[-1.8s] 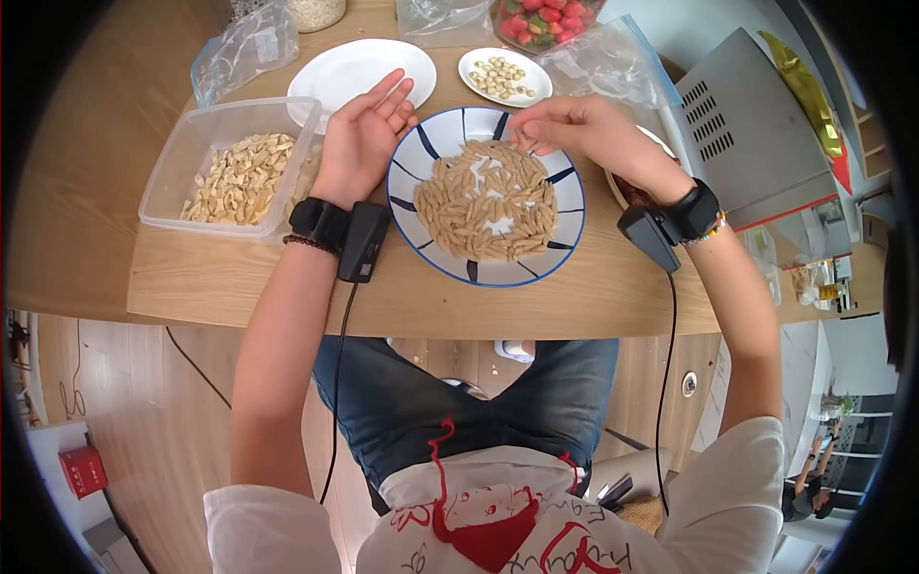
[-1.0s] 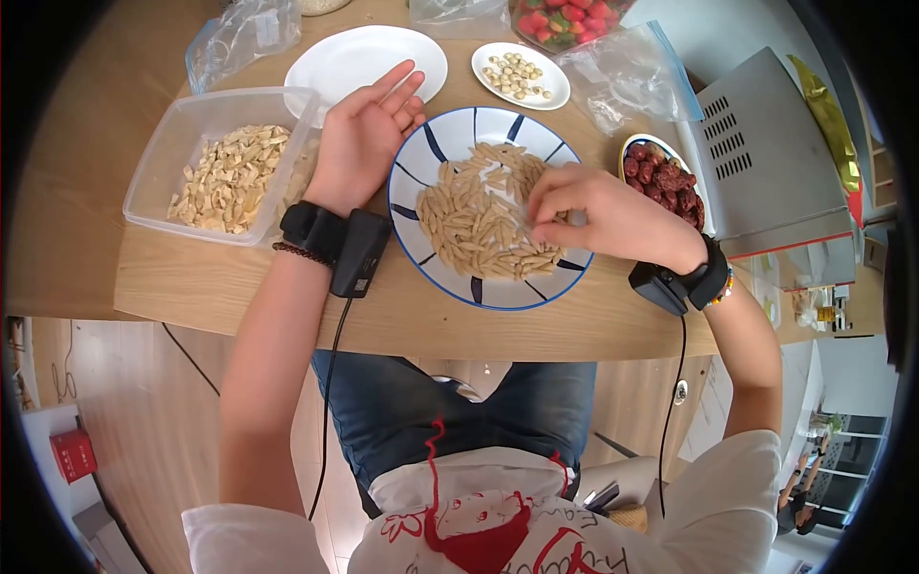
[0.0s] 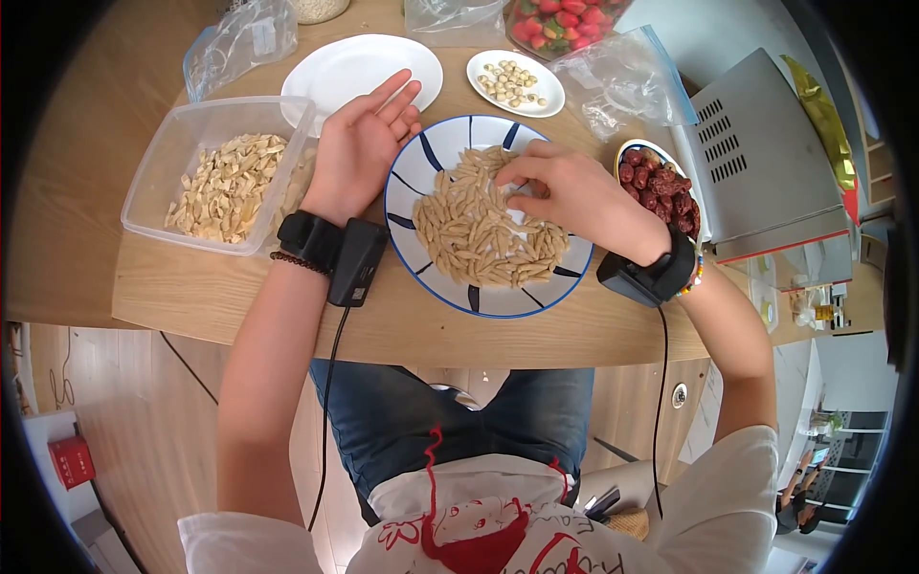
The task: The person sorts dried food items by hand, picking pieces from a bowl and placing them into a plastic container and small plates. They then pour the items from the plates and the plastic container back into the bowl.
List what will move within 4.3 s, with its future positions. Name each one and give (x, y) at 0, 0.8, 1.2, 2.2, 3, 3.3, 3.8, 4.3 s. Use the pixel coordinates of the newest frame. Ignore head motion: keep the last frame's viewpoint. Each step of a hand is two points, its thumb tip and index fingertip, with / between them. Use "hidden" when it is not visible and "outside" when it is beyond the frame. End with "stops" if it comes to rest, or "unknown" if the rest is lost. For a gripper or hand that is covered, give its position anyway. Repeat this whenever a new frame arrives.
handful of small tan dried roots: hidden hidden hidden (468, 222) (543, 195) (543, 187) (540, 202) (538, 226)
right hand: (518, 202)/(509, 184) (528, 226)/(533, 214) (524, 217)/(527, 210) (460, 242)/(439, 181) (514, 168)/(532, 191) (525, 146)/(533, 177) (536, 147)/(495, 188) (525, 152)/(504, 172)

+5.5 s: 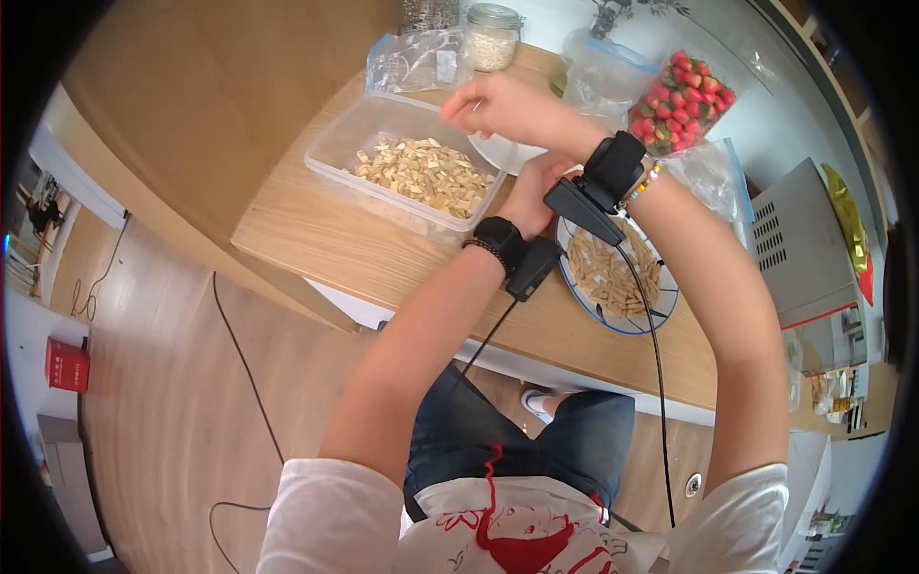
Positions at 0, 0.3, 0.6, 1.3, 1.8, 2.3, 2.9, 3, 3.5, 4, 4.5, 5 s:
small tan dried root piece: hidden hidden hidden (566, 113) (545, 142) stops
small tan dried root piece: hidden hidden hidden hidden hidden hidden (450, 170) (460, 150) (516, 130) stops
left hand: (570, 165)/(584, 158) (563, 167)/(577, 147) (569, 175)/(579, 155) (568, 154)/(584, 148) (607, 133)/(638, 140) (653, 258)/(650, 296) (614, 217)/(615, 238) (608, 214)/(609, 232) (563, 173)/(571, 177) (578, 190)/(583, 174) (577, 199)/(581, 182) (582, 206)/(587, 191)
right hand: (454, 128)/(448, 121) (432, 194)/(433, 172) (436, 166)/(436, 160) (576, 107)/(571, 107) (587, 103)/(576, 101) (462, 184)/(458, 173) (456, 160)/(459, 154) (466, 143)/(464, 135) (524, 110)/(525, 105) (412, 179)/(409, 171) (505, 88)/(503, 87) (423, 191)/(415, 182)

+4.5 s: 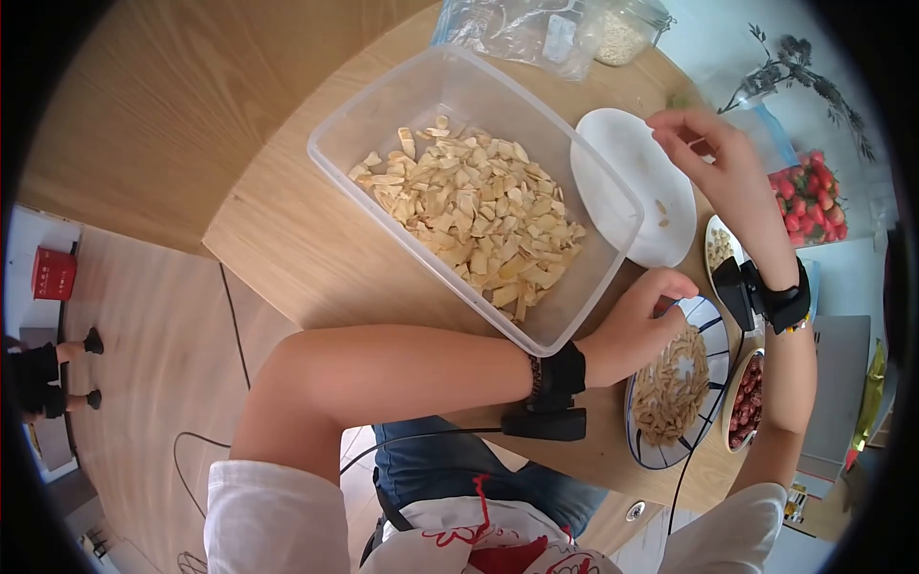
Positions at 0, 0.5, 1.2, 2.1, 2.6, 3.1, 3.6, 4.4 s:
left hand: (676, 314)/(688, 291) (680, 332)/(692, 312) (675, 312)/(690, 293) stops
right hand: (666, 135)/(658, 127) (498, 264)/(490, 248) (631, 126)/(623, 113) (646, 158)/(647, 142) (462, 158)/(447, 145) (442, 148)/(450, 144) (414, 167)/(420, 158) (660, 135)/(661, 133)

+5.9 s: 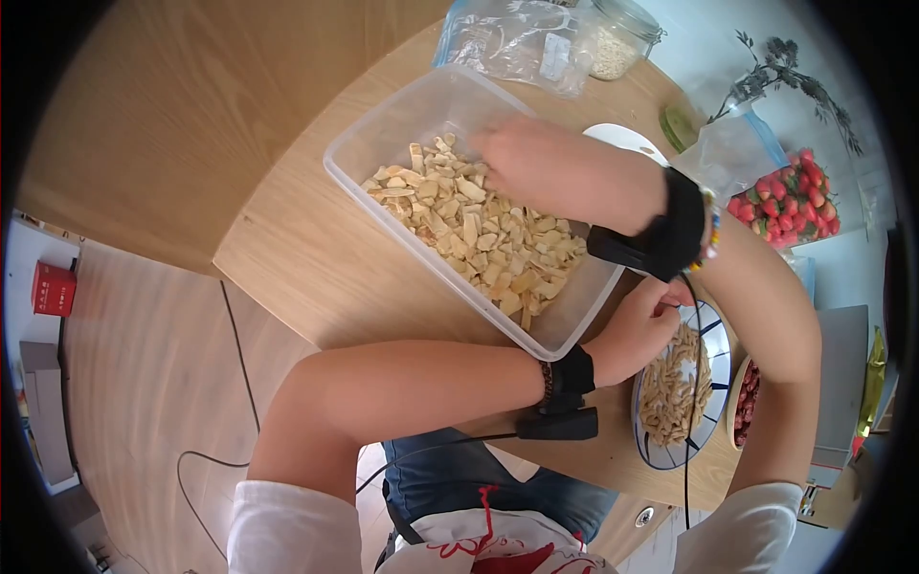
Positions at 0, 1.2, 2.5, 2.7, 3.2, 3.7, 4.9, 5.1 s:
right hand: (495, 169)/(482, 150) (546, 188)/(526, 189) (478, 167)/(484, 158) (489, 182)/(498, 164) (530, 206)/(554, 190) (666, 187)/(671, 180) (543, 169)/(521, 149) (472, 151)/(421, 132)

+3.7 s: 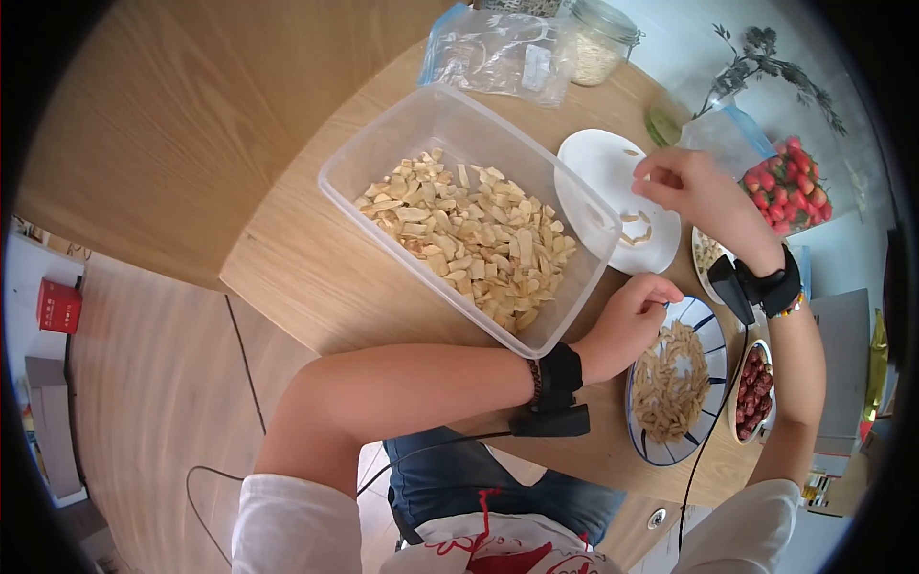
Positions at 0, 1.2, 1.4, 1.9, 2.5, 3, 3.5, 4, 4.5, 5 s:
right hand: (645, 188)/(650, 181) (517, 181)/(497, 163) (454, 167)/(406, 152) (537, 220)/(490, 235) (488, 181)/(432, 175) (521, 219)/(466, 233) (495, 165)/(456, 170) (519, 202)/(481, 220) (463, 211)/(403, 217) (551, 242)/(509, 237)

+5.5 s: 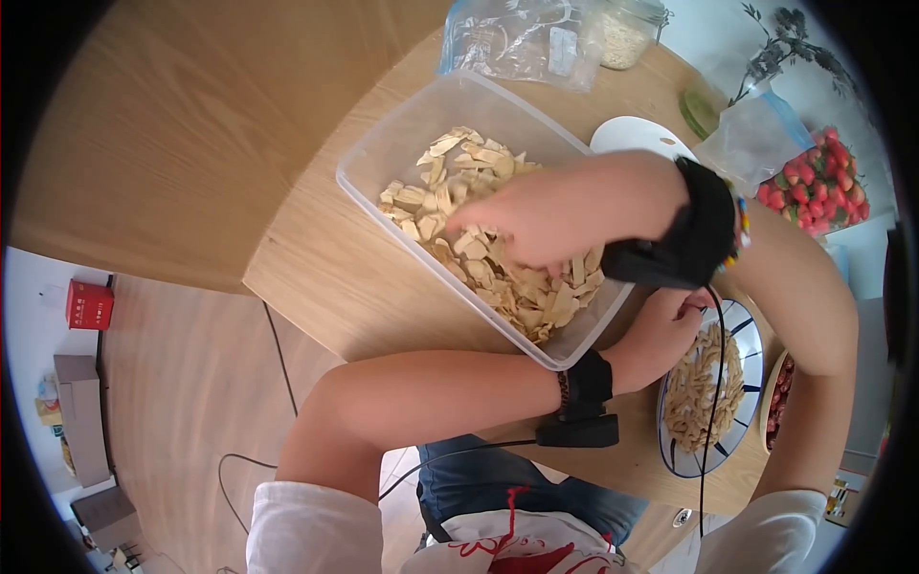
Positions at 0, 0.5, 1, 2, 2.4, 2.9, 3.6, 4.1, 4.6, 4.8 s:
left hand: (694, 319)/(710, 304) (694, 310)/(712, 298) (707, 315)/(709, 300) (698, 311)/(706, 300) (698, 337)/(703, 324) (695, 310)/(705, 305) stops
right hand: (529, 246)/(477, 232) (551, 203)/(508, 172) (590, 277)/(611, 271) (571, 232)/(543, 233) (561, 303)/(521, 307) (575, 194)/(520, 158) (569, 177)/(520, 146) (555, 176)/(513, 174) (568, 274)/(535, 283) (555, 204)/(515, 205)

